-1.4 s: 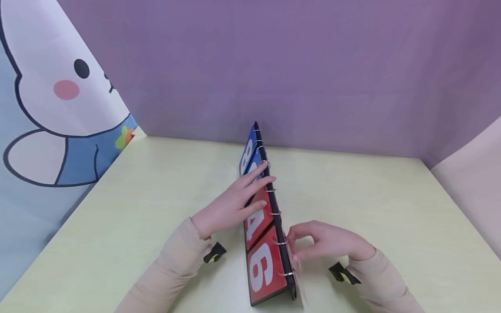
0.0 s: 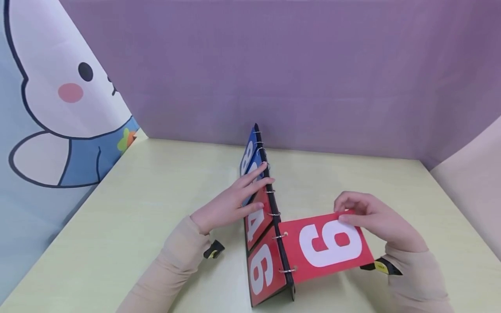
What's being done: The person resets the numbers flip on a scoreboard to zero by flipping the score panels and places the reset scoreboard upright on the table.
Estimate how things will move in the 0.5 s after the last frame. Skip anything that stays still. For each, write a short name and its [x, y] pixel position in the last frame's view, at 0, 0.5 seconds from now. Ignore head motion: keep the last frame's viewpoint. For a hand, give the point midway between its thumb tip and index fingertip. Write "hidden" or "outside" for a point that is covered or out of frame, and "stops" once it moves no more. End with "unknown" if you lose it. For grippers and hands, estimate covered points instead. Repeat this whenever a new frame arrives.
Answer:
red score card with 6 and 7: [325, 245] [341, 235]
right hand: [336, 218] [379, 197]

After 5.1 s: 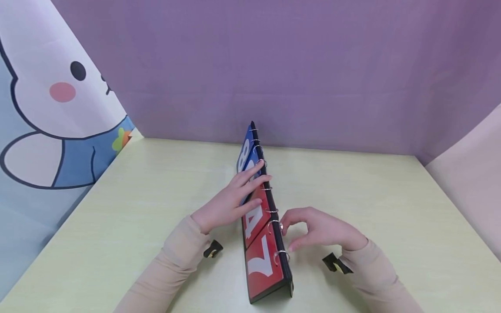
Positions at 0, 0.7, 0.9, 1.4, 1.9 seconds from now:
red score card with 7 and 8: hidden [295, 264] [300, 256] [303, 251] [306, 250]
right hand: [282, 241] [289, 252] [297, 246] [307, 239] [313, 239]

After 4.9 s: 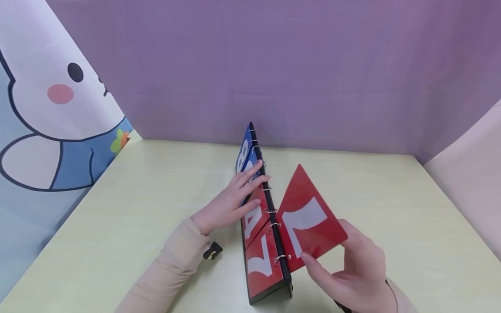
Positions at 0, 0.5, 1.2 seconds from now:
red score card with 7 and 8: [307, 220] [253, 225] [230, 248]
right hand: [307, 243] [275, 264] [260, 276]

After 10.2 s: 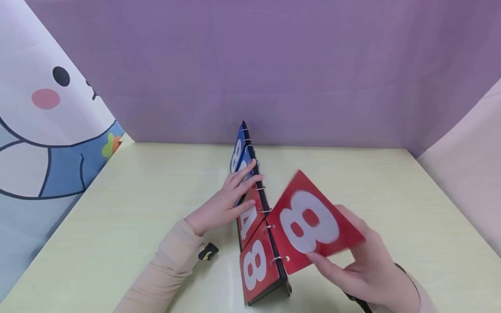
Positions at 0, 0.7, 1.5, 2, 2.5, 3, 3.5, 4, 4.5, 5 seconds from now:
red score card with 8 and 9: [310, 222] [234, 249] [230, 267] [254, 264] [259, 263] stops
red score card with 9 and 0: hidden hidden hidden hidden hidden hidden hidden [288, 260] [305, 250] [321, 241]
right hand: [313, 236] [268, 266] [254, 283] [261, 289] [287, 221] [274, 227] [276, 240] [279, 241] [294, 236] [331, 224]

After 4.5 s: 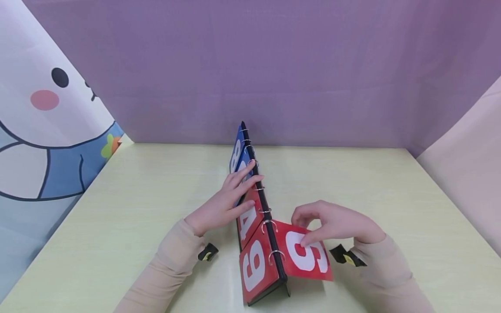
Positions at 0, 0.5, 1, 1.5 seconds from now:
red score card with 9 and 0: [305, 251] [320, 242] [327, 235] [331, 226]
right hand: [293, 237] [330, 225] [347, 202] [364, 189]

